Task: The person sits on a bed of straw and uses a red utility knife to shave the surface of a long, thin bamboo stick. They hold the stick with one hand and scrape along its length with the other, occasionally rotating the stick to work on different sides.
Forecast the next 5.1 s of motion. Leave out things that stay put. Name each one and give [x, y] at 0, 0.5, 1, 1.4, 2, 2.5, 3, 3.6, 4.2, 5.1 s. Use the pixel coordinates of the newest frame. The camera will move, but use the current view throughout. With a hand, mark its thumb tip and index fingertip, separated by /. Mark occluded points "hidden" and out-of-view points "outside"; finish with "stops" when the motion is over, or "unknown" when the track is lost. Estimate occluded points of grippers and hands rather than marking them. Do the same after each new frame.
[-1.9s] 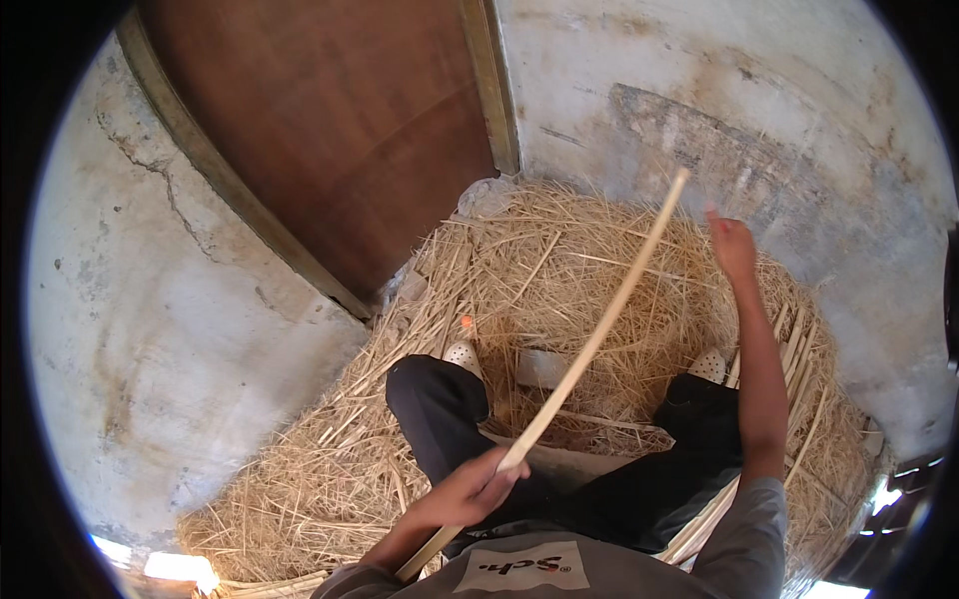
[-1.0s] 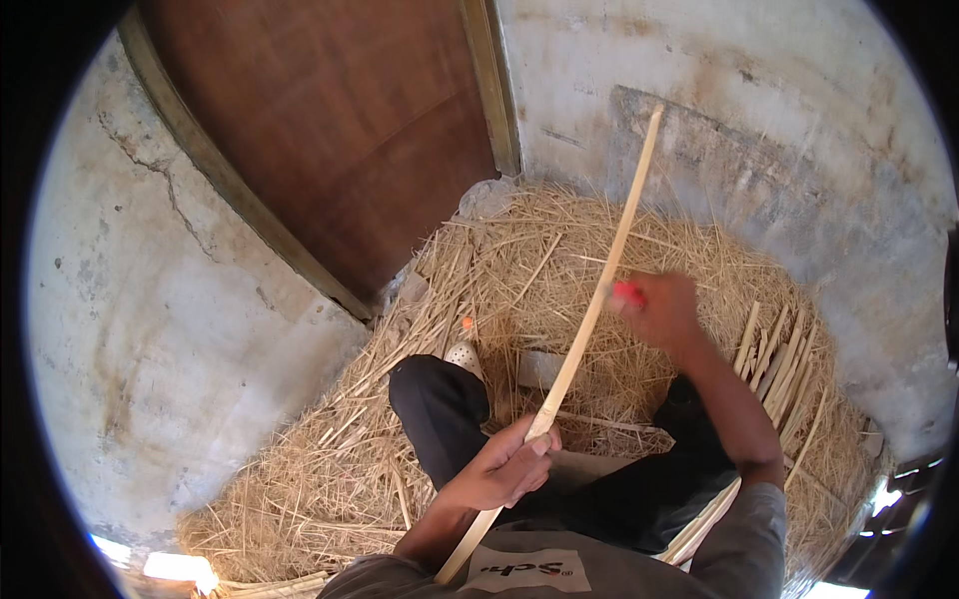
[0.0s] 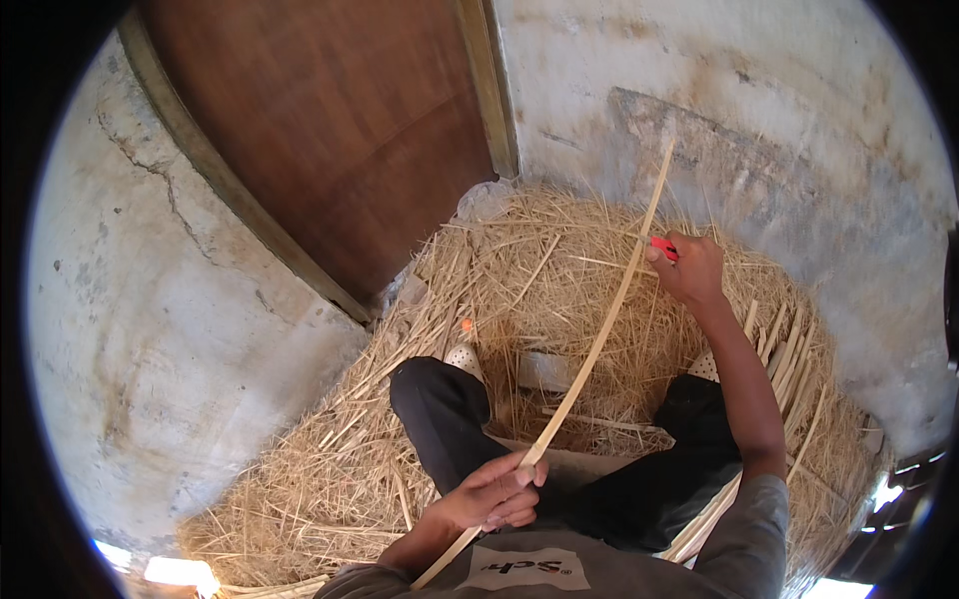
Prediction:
long thin bamboo stick: [577, 386] [586, 430] [567, 336] [572, 348] [565, 346] [566, 363] [552, 356] [569, 369] [561, 357] [583, 404]
red utility knife: [665, 249] [756, 248] [584, 353] [606, 310] [599, 319] [625, 282] [576, 357] [644, 264] [601, 326] [697, 228]
left hand: [526, 467]/[538, 482] [485, 536]/[496, 542] [547, 422]/[554, 386] [545, 438]/[551, 398] [539, 432]/[548, 395] [532, 450]/[533, 403] [521, 443]/[521, 392] [526, 465]/[531, 409] [524, 455]/[524, 400] [511, 510]/[520, 463]
right hand: [644, 243]/[670, 250] [751, 237]/[756, 270] [563, 374]/[603, 354] [581, 327]/[618, 319] [573, 337]/[617, 317] [596, 292]/[633, 296] [555, 371]/[592, 349] [615, 265]/[641, 283] [579, 334]/[617, 320] [680, 225]/[701, 237]

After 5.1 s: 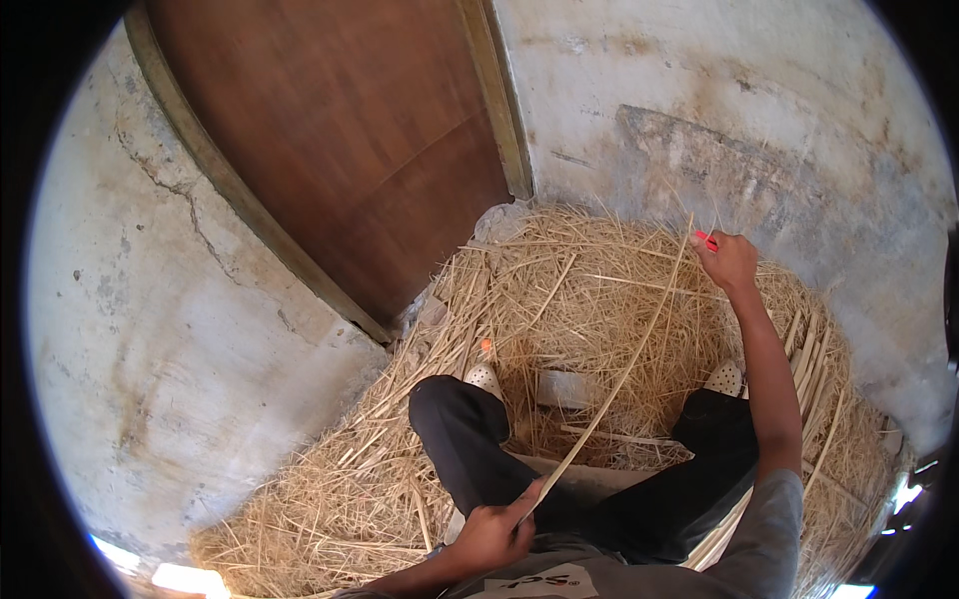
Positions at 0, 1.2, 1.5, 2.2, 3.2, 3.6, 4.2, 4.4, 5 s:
long thin bamboo stick: [599, 416] [600, 361] [593, 347] [587, 358] [601, 384] [603, 426] [580, 362] [588, 350] [579, 357]
red utility knife: [707, 240] [646, 284] [625, 327] [611, 343] [665, 268] [707, 246] [633, 342] [628, 324] [624, 323]
left hand: [529, 521]/[538, 475] [572, 431]/[587, 407] [574, 422]/[582, 391] [565, 442]/[575, 412] [560, 484]/[568, 453] [536, 527]/[552, 497] [545, 435]/[559, 411] [553, 433]/[564, 403] [557, 433]/[555, 400]
right hand: [690, 238]/[712, 249] [614, 314]/[652, 311] [595, 352]/[633, 336] [592, 356]/[629, 341] [637, 280]/[674, 284] [689, 237]/[707, 248] [613, 358]/[650, 343] [600, 340]/[636, 330] [597, 340]/[636, 328]

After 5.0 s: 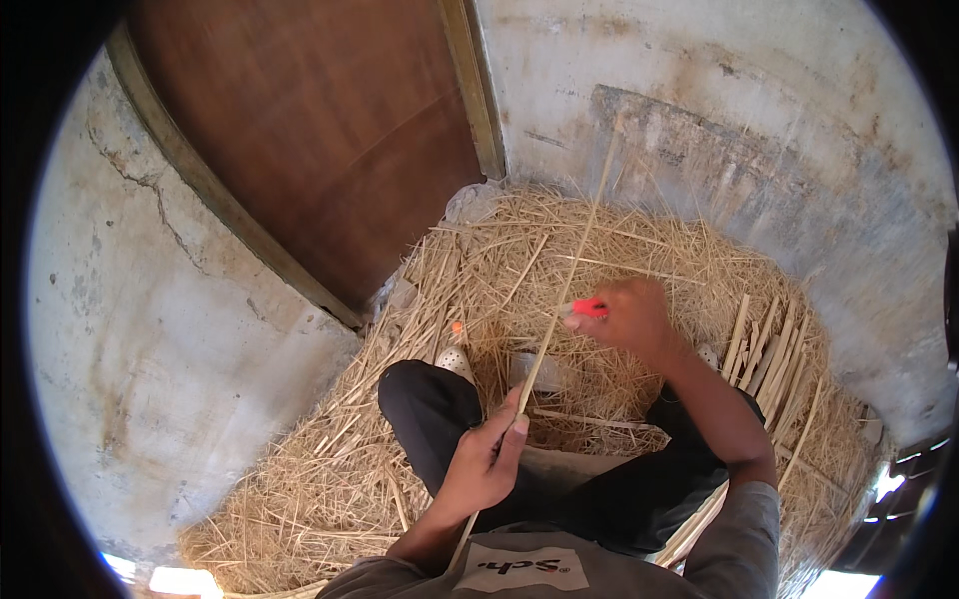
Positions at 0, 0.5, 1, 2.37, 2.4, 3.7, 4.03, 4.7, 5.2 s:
long thin bamboo stick: [545, 344] [550, 351] [562, 417] [551, 378] [553, 381] [464, 362] [556, 268] [285, 324] [568, 305]
red utility knife: [592, 308] [599, 294] [698, 239] [686, 245] [687, 246] [721, 267] [667, 249] [591, 276] [661, 252]
left hand: [523, 423]/[521, 389] [529, 439]/[526, 403] [501, 503]/[510, 469] [487, 484]/[494, 454] [489, 485]/[496, 458] [431, 477]/[439, 452] [515, 403]/[536, 374] [499, 320]/[474, 243] [529, 383]/[549, 398]
right hand: [564, 327]/[605, 313] [578, 306]/[611, 293] [682, 229]/[706, 237] [676, 244]/[693, 251] [671, 244]/[689, 251] [714, 258]/[727, 291] [646, 246]/[645, 268] [613, 281]/[604, 266] [636, 243]/[646, 237]

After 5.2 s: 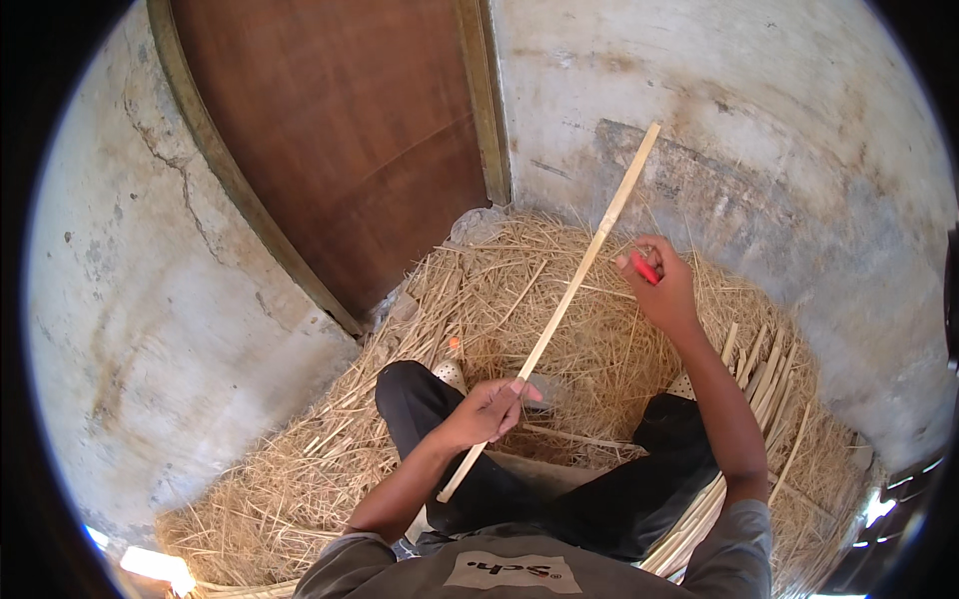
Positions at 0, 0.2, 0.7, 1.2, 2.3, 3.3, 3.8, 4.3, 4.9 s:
long thin bamboo stick: [559, 314] [587, 313] [585, 315] [564, 341] [549, 361] [527, 378] [544, 381] [559, 367] [527, 338]
red utility knife: [646, 270] [635, 288] [632, 287] [610, 304] [604, 316] [588, 333] [614, 311] [637, 301] [641, 288]
left hand: [519, 383]/[537, 400] [545, 382]/[563, 398] [572, 339]/[587, 336] [561, 370]/[559, 344] [537, 402]/[540, 383] [515, 420]/[516, 426] [526, 432]/[533, 416] [515, 435]/[533, 421] [496, 404]/[516, 415]
right hand: [623, 261]/[633, 256] [615, 270]/[619, 285] [607, 277]/[611, 292] [585, 317]/[624, 316] [593, 318]/[613, 323] [574, 333]/[588, 340] [599, 291]/[590, 305] [615, 283]/[611, 295] [628, 290]/[644, 296]

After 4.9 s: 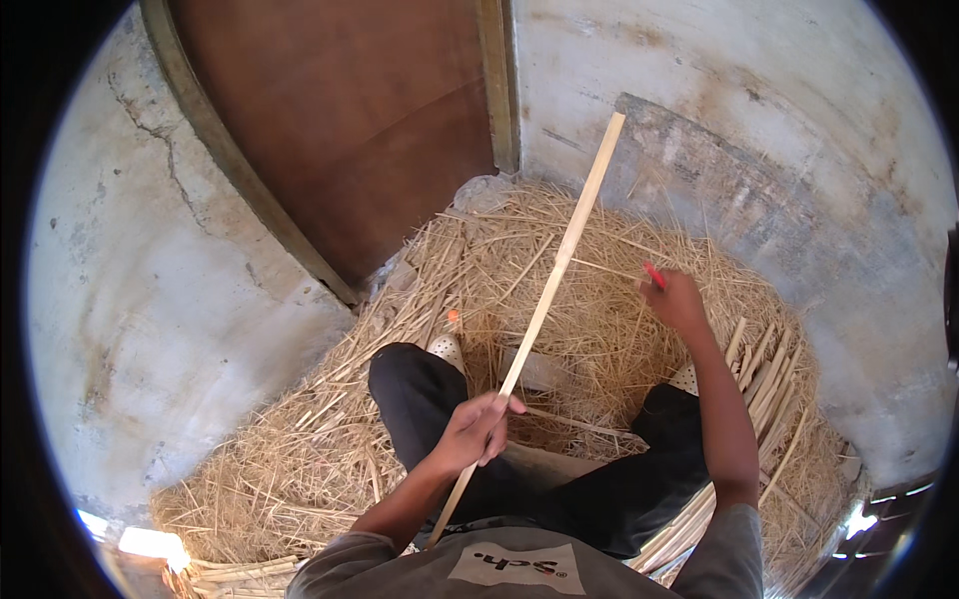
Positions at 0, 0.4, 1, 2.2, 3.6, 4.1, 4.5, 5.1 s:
long thin bamboo stick: [533, 328] [544, 329] [563, 345] [561, 356] [542, 330] [556, 331] [569, 335] [582, 336]
red utility knife: [656, 277] [606, 333] [596, 337] [623, 322] [594, 307] [575, 346] [614, 296] [646, 282]
left hand: [497, 399]/[518, 410] [524, 370]/[532, 399] [542, 380]/[542, 414] [544, 380]/[543, 411] [521, 395]/[525, 414] [522, 414]/[517, 424] [516, 434]/[507, 442] [485, 453]/[486, 442]
right hand: [642, 278]/[658, 285] [585, 347]/[608, 331] [569, 360]/[612, 344] [627, 276]/[629, 331] [569, 309]/[592, 316] [552, 357]/[593, 345] [583, 315]/[618, 318] [622, 288]/[651, 295]

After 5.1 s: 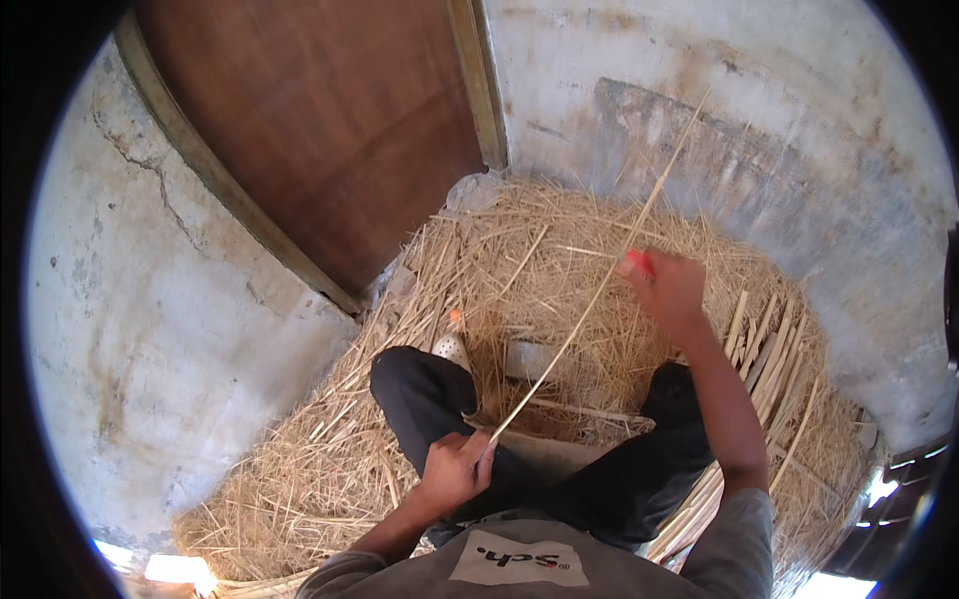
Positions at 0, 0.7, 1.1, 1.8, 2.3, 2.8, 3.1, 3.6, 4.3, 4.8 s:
long thin bamboo stick: [580, 320] [577, 314] [577, 332] [571, 330] [588, 301] [563, 329] [555, 347] [552, 360] [554, 342] [561, 361]
red utility knife: [640, 262] [653, 252] [668, 242] [624, 299] [617, 311] [594, 319] [596, 322] [617, 283] [591, 319] [615, 278]
left hand: [492, 445]/[492, 433] [474, 444]/[476, 430] [475, 451]/[475, 439] [482, 445]/[486, 438] [541, 402]/[561, 392] [553, 374]/[554, 347] [542, 396]/[542, 366] [540, 404]/[539, 376] [540, 390]/[549, 366] [547, 416]/[552, 392]
right hand: [616, 269]/[647, 275] [631, 254]/[662, 265] [652, 240]/[684, 246] [605, 299]/[633, 311] [581, 308]/[587, 313] [573, 330]/[611, 325] [574, 332]/[614, 327] [597, 288]/[631, 294] [568, 330]/[604, 326] [595, 285]/[629, 283]

